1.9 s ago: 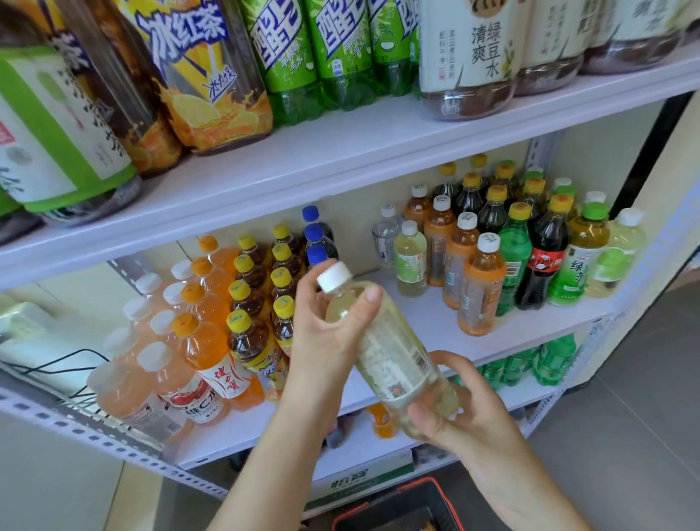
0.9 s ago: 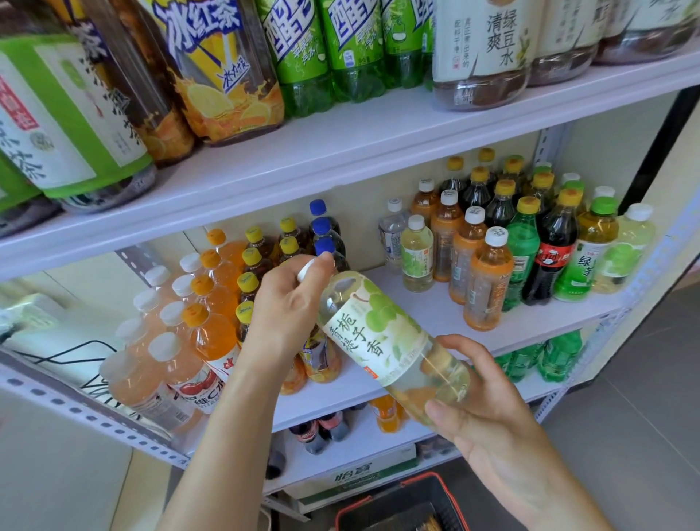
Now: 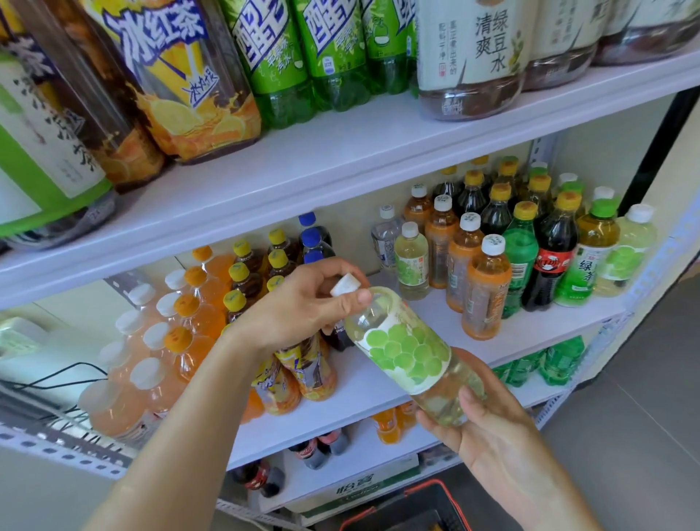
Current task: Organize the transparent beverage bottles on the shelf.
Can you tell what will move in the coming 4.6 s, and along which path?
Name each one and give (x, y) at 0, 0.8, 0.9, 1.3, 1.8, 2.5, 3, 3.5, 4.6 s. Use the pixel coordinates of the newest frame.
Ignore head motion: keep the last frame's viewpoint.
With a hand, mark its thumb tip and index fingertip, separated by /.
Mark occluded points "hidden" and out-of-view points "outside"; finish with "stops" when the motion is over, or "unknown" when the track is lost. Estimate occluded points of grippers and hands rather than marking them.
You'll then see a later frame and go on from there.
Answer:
clear bottle with green grape label: (409, 353) (363, 266) (364, 266) (362, 265) (357, 251) stops
clear bottle with green grape label: (411, 263) (408, 255) (409, 256) (409, 261) (430, 312) (424, 357) (410, 397) (405, 394) (399, 374)
left hand: (371, 291)/(368, 291) (362, 241)/(354, 230) (358, 243)/(351, 233) (345, 236)/(350, 237) (400, 240)/(396, 238) (442, 360)/(417, 331) (446, 373)/(393, 320) (413, 357)/(391, 316) (378, 315)/(367, 295)
right hand: (454, 395)/(442, 355) (406, 261)/(402, 220) (405, 261)/(398, 217) (412, 256)/(403, 244) (441, 282)/(441, 264) (459, 374)/(417, 357) (434, 426)/(430, 379) (472, 416)/(411, 408) (442, 436)/(432, 376)

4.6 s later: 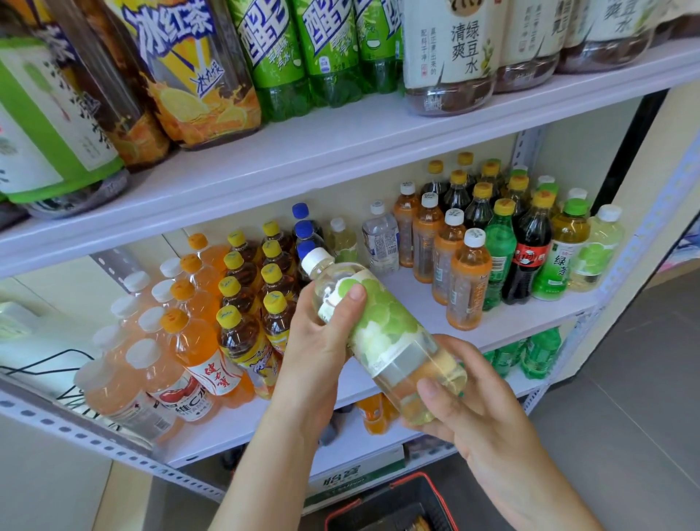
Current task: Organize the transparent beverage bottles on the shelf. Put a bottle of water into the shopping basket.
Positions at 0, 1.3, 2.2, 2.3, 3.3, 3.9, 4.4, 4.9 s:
clear bottle with green grape label: (383, 337) (387, 341) (390, 337) (393, 333) (356, 282) (354, 275) stops
clear water bottle with blue label: (381, 239) (381, 239) (381, 239) (381, 239) (381, 239) (388, 242) (415, 285) (420, 324)
left hand: (365, 288)/(356, 275) (319, 266)/(328, 294) (357, 271)/(354, 282) (360, 267)/(357, 278) (336, 249)/(344, 245) (388, 230)/(387, 206) (412, 236)/(392, 235) (353, 231)/(370, 241)
right hand: (418, 388)/(413, 345) (411, 403)/(429, 326) (422, 373)/(424, 345) (422, 364)/(422, 340) (469, 284)/(474, 246) (471, 277)/(477, 233) (464, 303)/(473, 287) (486, 324)/(449, 311)

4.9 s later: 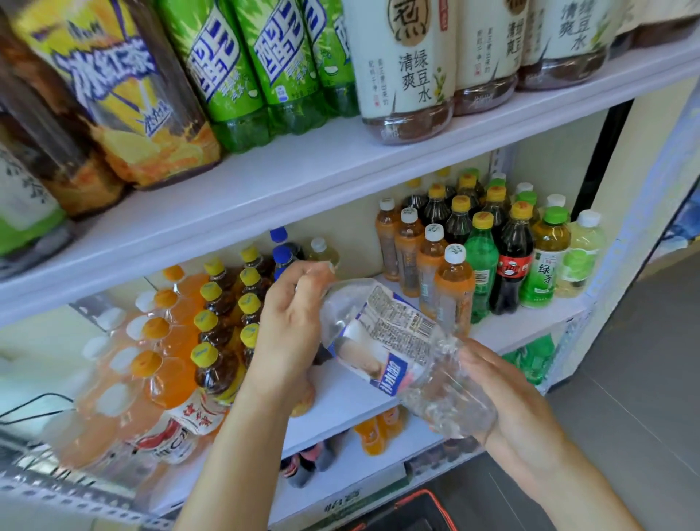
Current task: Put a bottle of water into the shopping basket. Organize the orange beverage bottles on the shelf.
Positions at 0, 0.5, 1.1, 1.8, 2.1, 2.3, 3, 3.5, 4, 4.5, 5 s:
clear water bottle with blue label: (399, 356) (401, 366) (401, 381) outside outside outside outside outside stops
orange tea bottle with white cap: (454, 291) (454, 291) (454, 291) (454, 291) (454, 291) (454, 291) (454, 291) (454, 291) (454, 291) (454, 291) (438, 316)
left hand: (322, 264)/(340, 273) (312, 296)/(326, 313) (294, 328)/(311, 343) outside outside outside outside outside (340, 512)/(357, 498) (454, 285)/(448, 256) (452, 275)/(430, 274)
right hand: (462, 361)/(428, 340) (433, 419)/(433, 354) (458, 409)/(447, 347) outside/(357, 496) outside outside outside outside (481, 478)/(465, 467) (460, 303)/(478, 258) (458, 345)/(454, 299)

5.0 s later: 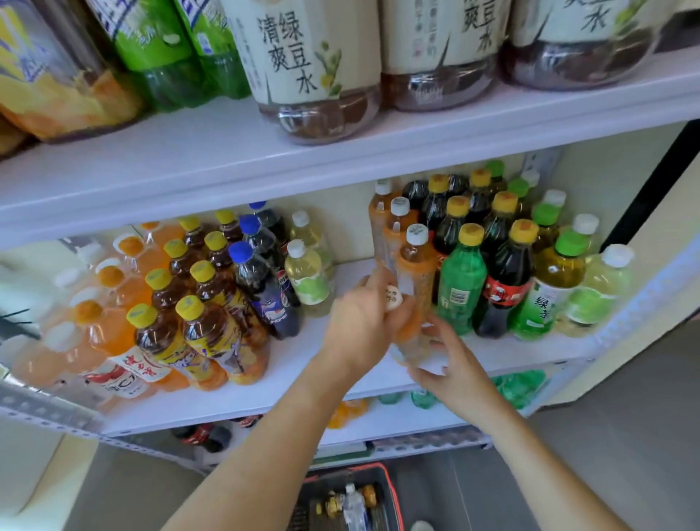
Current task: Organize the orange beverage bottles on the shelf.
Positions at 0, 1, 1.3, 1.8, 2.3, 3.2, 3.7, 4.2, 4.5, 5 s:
orange tea bottle with white cap: (404, 325) (324, 371) (334, 358) (328, 353) (332, 349) (360, 334) (346, 252) (348, 244) (348, 240) (330, 233)
orange tea bottle with white cap: (417, 268) (417, 268) (417, 268) (417, 268) (417, 268) (417, 268) (417, 268) (404, 286) (402, 293) (366, 331)
left hand: (409, 293)/(388, 285) (186, 310)/(217, 312) (194, 293)/(224, 303) (218, 273)/(234, 294) (233, 285)/(248, 285) (297, 283)/(299, 285) (343, 230)/(330, 218) (342, 208)/(340, 214) (325, 228)/(327, 205) (385, 328)/(362, 289)
right hand: (407, 366)/(422, 313) (392, 403)/(373, 386) (423, 351)/(369, 401) (394, 361)/(376, 364) (406, 354)/(381, 359) (385, 383)/(408, 331) (393, 283)/(397, 232) (409, 268)/(396, 235) (400, 266)/(388, 248) (355, 264)/(369, 224)

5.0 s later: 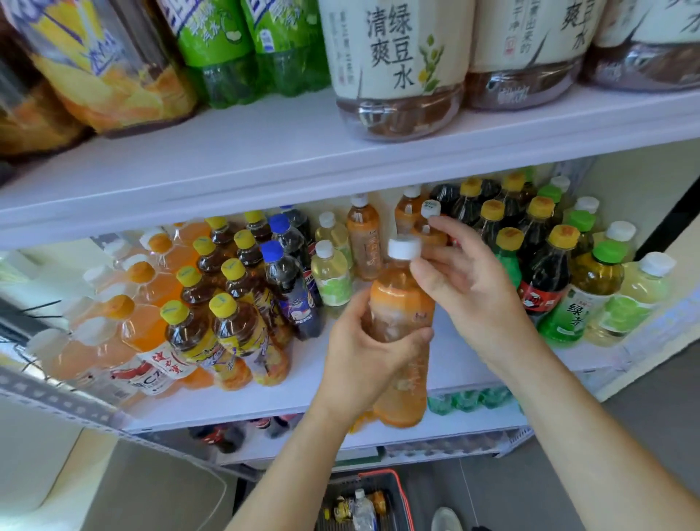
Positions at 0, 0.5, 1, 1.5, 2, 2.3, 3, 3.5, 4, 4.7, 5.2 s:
orange tea bottle with white cap: (400, 334) (371, 395) (377, 363) (393, 348) (399, 363) (392, 364) (402, 354) (399, 342) (382, 277) (377, 265) (371, 267)
orange tea bottle with white cap: (430, 223) (430, 223) (430, 223) (430, 223) (430, 223) (430, 223) (430, 223) (430, 223) (430, 223) (422, 258) (418, 264)
left hand: (431, 331)/(403, 291) (317, 308)/(348, 302) (334, 279)/(342, 276) (350, 283)/(349, 268) (316, 269)/(330, 250) (313, 260)/(329, 250) (328, 275)/(336, 277) (355, 266)/(346, 278) (376, 248)/(370, 230) (378, 244)/(371, 208) (370, 246)/(359, 206)
right hand: (407, 265)/(419, 225) (403, 403)/(346, 442) (418, 407)/(409, 374) (436, 401)/(433, 367) (470, 380)/(406, 410) (456, 397)/(414, 398) (484, 372)/(424, 414) (449, 390)/(437, 364) (439, 337)/(440, 303) (414, 228)/(419, 182) (408, 243)/(413, 231)

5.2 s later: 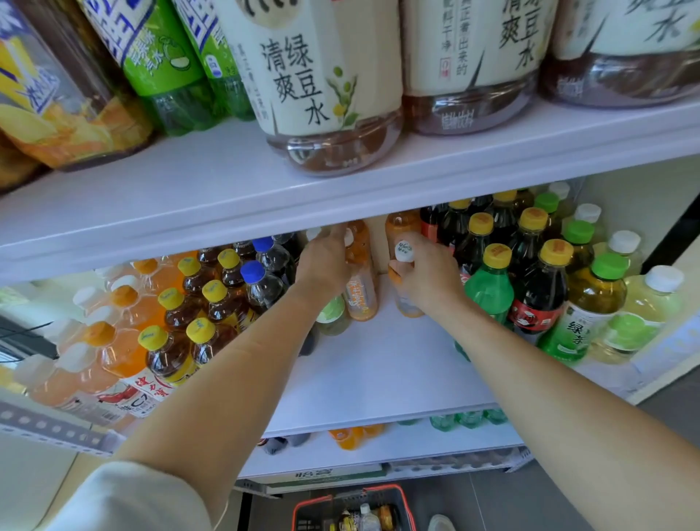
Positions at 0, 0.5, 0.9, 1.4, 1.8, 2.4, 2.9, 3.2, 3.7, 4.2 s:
orange tea bottle with white cap: (408, 279) (408, 351) (394, 389) (388, 391) (389, 389) (376, 366) (375, 378) (374, 369) (337, 328) (340, 376)
left hand: (358, 261)/(345, 220) (416, 411)/(394, 376) (378, 447)/(400, 425) (351, 436)/(385, 414) (370, 465)/(383, 409) (340, 416)/(373, 383) (345, 450)/(373, 418) (380, 445)/(366, 396) (328, 367)/(350, 350) (292, 276)/(301, 307)
right hand: (394, 259)/(400, 246) (433, 264)/(437, 246) (413, 338)/(394, 311) (396, 324)/(391, 300) (375, 325)/(380, 315) (358, 344)/(372, 300) (363, 331)/(367, 302) (343, 333)/(362, 300) (314, 446)/(338, 354) (355, 478)/(337, 400)

